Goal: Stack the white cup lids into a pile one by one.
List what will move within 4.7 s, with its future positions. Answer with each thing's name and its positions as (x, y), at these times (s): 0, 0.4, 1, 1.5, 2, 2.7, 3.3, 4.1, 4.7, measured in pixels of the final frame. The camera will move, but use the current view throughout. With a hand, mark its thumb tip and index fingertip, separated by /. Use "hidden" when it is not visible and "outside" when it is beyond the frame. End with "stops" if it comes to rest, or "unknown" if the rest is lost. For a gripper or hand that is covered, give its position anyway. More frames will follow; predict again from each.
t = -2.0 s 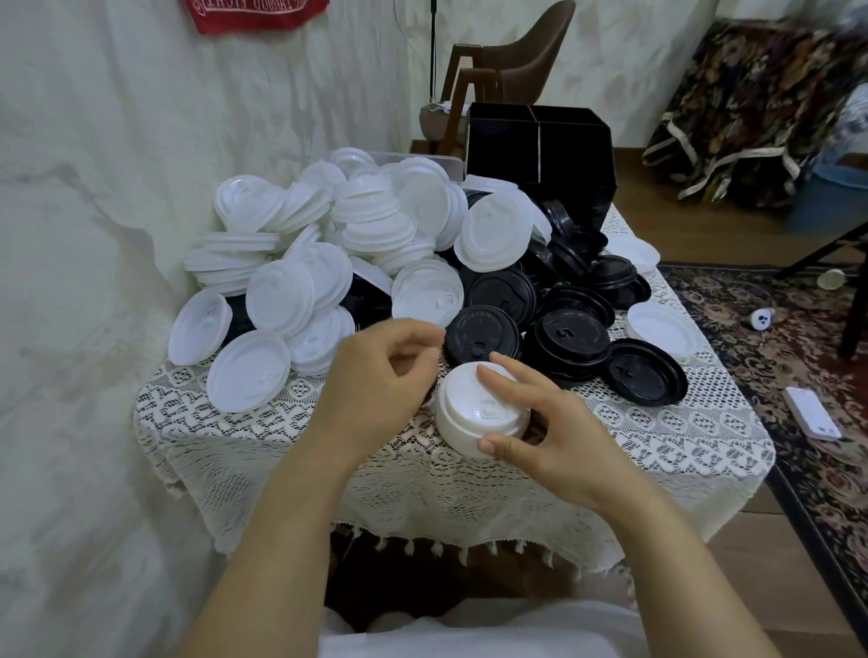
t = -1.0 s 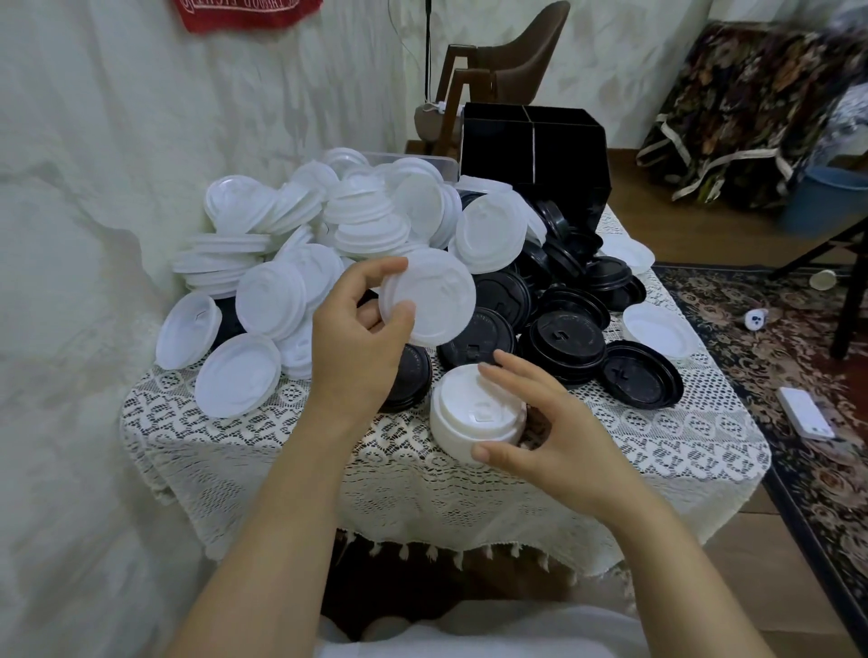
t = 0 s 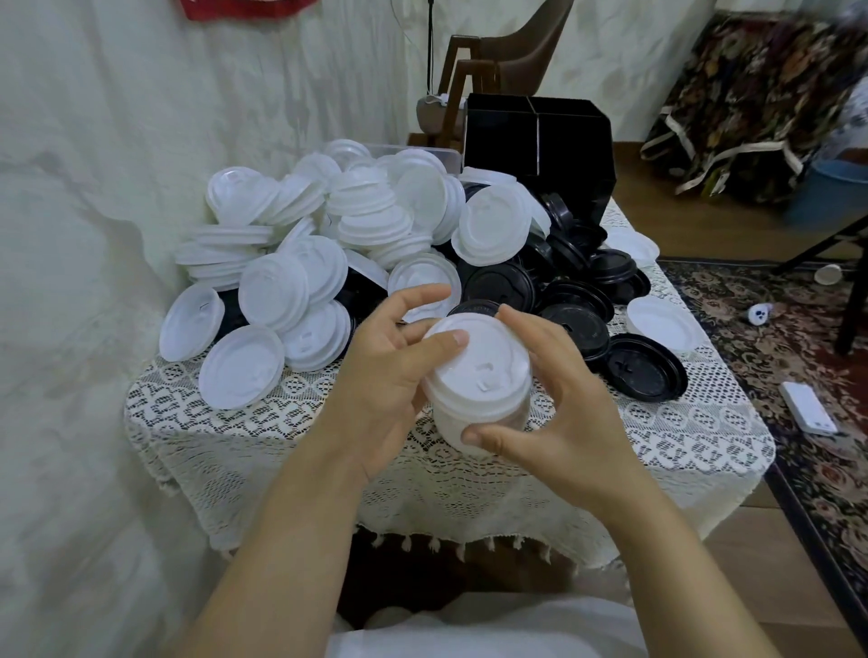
white cup lid: (477, 364) (506, 355) (485, 385) (484, 389) (481, 389) (475, 369) (480, 369) (472, 369) (472, 369)
white cup lid: (491, 229) (491, 229) (491, 229) (491, 229) (491, 229) (491, 229) (491, 229) (469, 229) (488, 275)
left hand: (484, 351)/(460, 293) (456, 330)/(448, 292) (459, 411)/(462, 340) (458, 421)/(471, 346) (460, 421)/(465, 345) (456, 417)/(459, 332) (471, 421)/(458, 328) (470, 419)/(460, 327) (472, 405)/(457, 311)
right hand: (453, 444)/(492, 312) (476, 417)/(521, 302) (473, 436)/(475, 350) (469, 439)/(470, 355) (473, 460)/(466, 359) (465, 429)/(462, 339) (480, 407)/(486, 332) (464, 259)/(481, 185) (474, 316)/(511, 238)

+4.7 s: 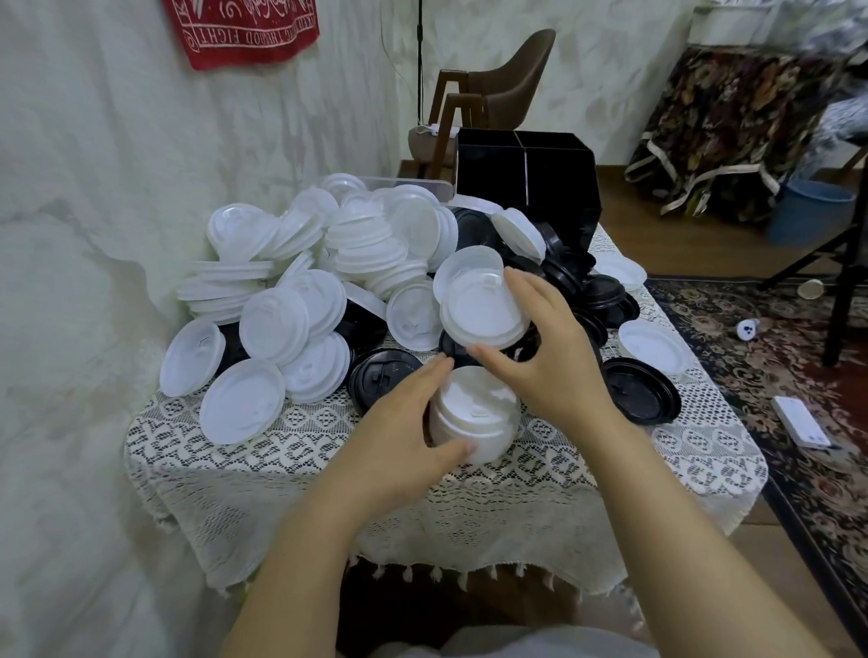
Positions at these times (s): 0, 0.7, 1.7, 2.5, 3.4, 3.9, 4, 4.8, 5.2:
white cup lid: (484, 311) (463, 363) (502, 378) (475, 403) (474, 409) (474, 409) (474, 409) (474, 409) hidden
white cup lid: (465, 271) (469, 282) (469, 282) (469, 282) (457, 284) (496, 330) (495, 350) (487, 361) (483, 390)
left hand: (472, 435)/(454, 342) (436, 365)/(430, 323) (427, 388)/(427, 333) (463, 431)/(461, 356) (466, 429)/(457, 353) (420, 339)/(423, 306) (416, 333)/(426, 309) (441, 352)/(432, 318) (459, 422)/(461, 345)
right hand: (471, 346)/(504, 270) (496, 392)/(505, 324) (486, 413)/(504, 338) (471, 446)/(468, 369) (480, 302)/(477, 302) (538, 304)/(509, 297) (531, 321)/(501, 311) (473, 407)/(500, 318) (483, 433)/(487, 350)

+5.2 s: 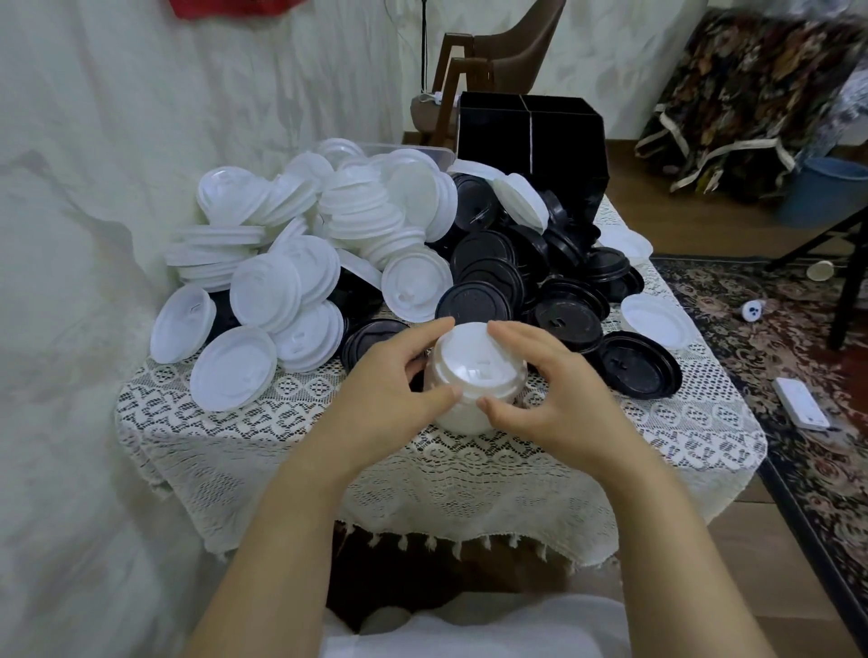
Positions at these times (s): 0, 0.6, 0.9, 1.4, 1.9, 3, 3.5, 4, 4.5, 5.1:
white cup lid: (416, 285) (416, 285) (416, 285) (416, 285) (430, 277) (431, 281) (493, 310) (488, 333) (472, 361) (472, 365)
left hand: (453, 392)/(456, 314) (444, 392)/(457, 322) (404, 314)/(411, 280) (410, 307)/(395, 299) (407, 307)/(399, 294) (375, 290)/(396, 276) (453, 312)/(472, 304) (461, 362)/(455, 302) (462, 398)/(456, 333) (461, 394)/(455, 329)
right hand: (477, 403)/(483, 320) (469, 413)/(481, 329) (470, 412)/(482, 327) (470, 409)/(480, 327) (469, 408)/(480, 328) (461, 406)/(479, 310) (464, 356)/(506, 270) (472, 374)/(493, 302) (461, 407)/(474, 327) (459, 413)/(476, 330)

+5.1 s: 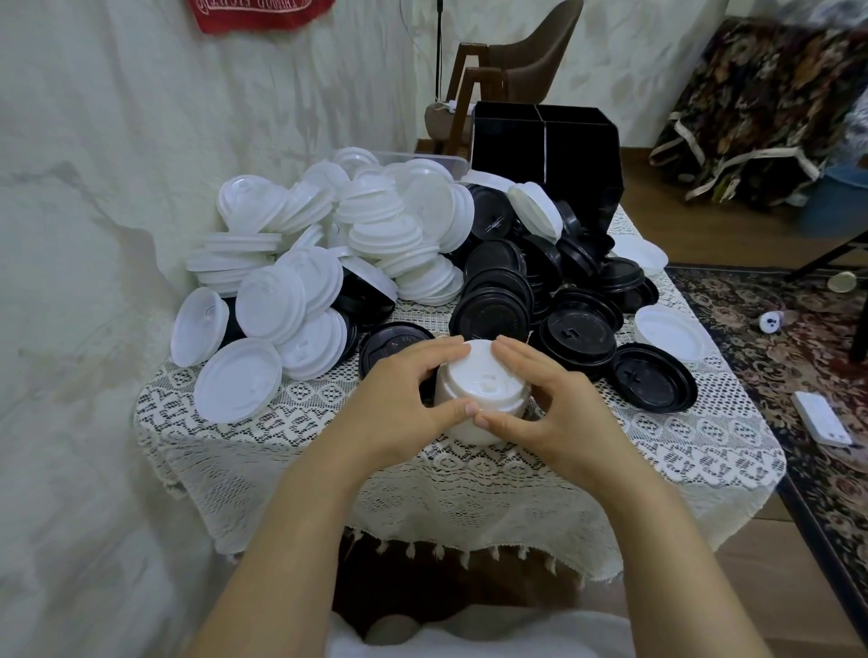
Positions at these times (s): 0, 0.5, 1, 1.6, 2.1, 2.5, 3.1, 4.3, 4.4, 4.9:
white cup lid: (237, 380) (237, 380) (212, 398) (396, 342) (456, 317) (476, 344) (487, 365) (485, 374) stops
left hand: (473, 404)/(468, 338) (319, 354)/(315, 311) (275, 380)/(277, 323) (358, 331)/(340, 299) (426, 336)/(412, 294) (438, 327)/(451, 301) (451, 378)/(452, 317) (345, 373)/(328, 316) (347, 369)/(329, 311) (351, 356)/(334, 312)
right hand: (470, 423)/(488, 339) (474, 422)/(489, 339) (471, 421)/(487, 340) (473, 420)/(487, 337) (428, 369)/(485, 290) (454, 391)/(481, 302) (480, 404)/(485, 326) (473, 410)/(483, 332) stops

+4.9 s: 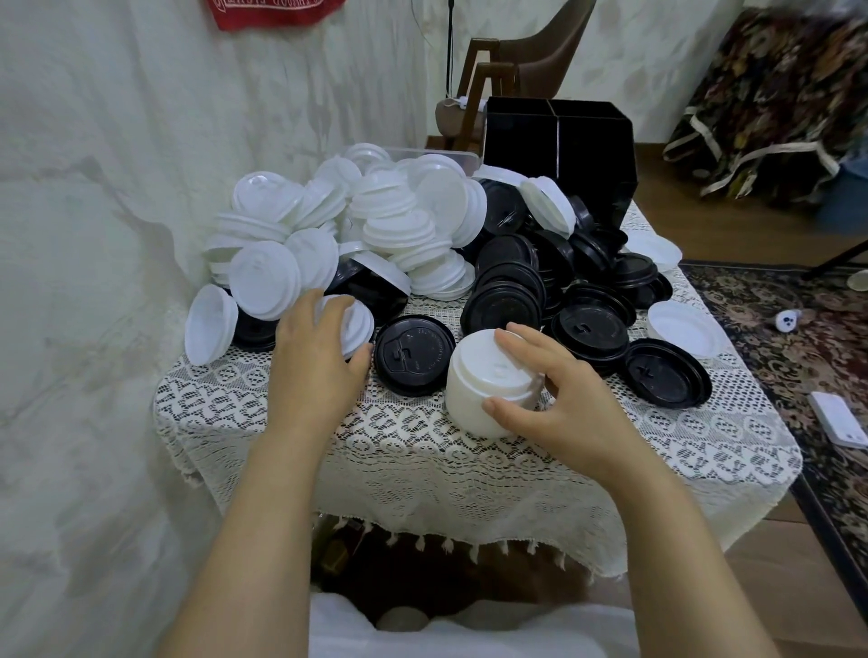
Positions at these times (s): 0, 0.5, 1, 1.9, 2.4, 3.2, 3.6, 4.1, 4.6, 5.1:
white cup lid: (342, 326) (350, 322) (469, 322) (505, 360) (504, 361) (491, 357) stops
white cup lid: hidden hidden hidden hidden hidden hidden (416, 234) (412, 250) (444, 283) (511, 327)
left hand: (364, 350)/(347, 306) (372, 340)/(338, 288) (495, 355)/(448, 294) (477, 386)/(489, 336) (488, 386)/(491, 341) (442, 302)/(436, 263) (405, 254)/(403, 212) (392, 286)/(400, 263) (426, 318)/(428, 294) (472, 351)/(481, 322)
right hand: (485, 402)/(492, 326) (485, 403)/(493, 328) (489, 384)/(509, 299) (498, 408)/(515, 325) (485, 410)/(499, 338) (484, 410)/(498, 332) (484, 408)/(496, 330) (482, 407)/(494, 330) (478, 405)/(494, 325) (535, 361)/(531, 285)

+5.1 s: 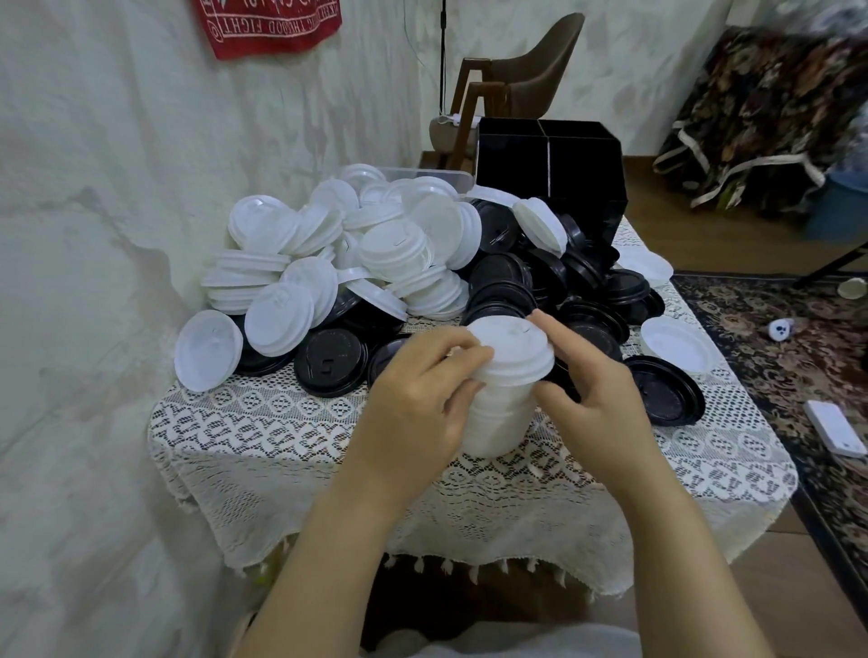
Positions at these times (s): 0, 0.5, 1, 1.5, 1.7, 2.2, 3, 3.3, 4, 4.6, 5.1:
white cup lid: (506, 349) (486, 337) (485, 339) (529, 350) (500, 367) (492, 375) (491, 380) (491, 380) (491, 380) (491, 380) hidden
white cup lid: hidden hidden hidden hidden hidden hidden hidden (421, 280) (423, 287) (454, 326) (481, 336)
left hand: (467, 373)/(476, 345) (454, 327)/(450, 296) (438, 335)/(433, 292) (431, 336)/(441, 294) (436, 365)/(458, 319) (454, 365)/(475, 334) (400, 301)/(402, 270) (418, 293)/(417, 263) (405, 299)/(404, 290) (426, 340)/(423, 314) (452, 362)/(454, 314)
right hand: (530, 381)/(524, 307) (503, 373)/(520, 311) (484, 389)/(507, 313) (496, 381)/(523, 312) (473, 402)/(488, 335) (458, 411)/(475, 346) (456, 413)/(472, 352) (456, 412)/(472, 351) (456, 411)/(472, 351) (448, 411)/(497, 315) (457, 386)/(500, 294)

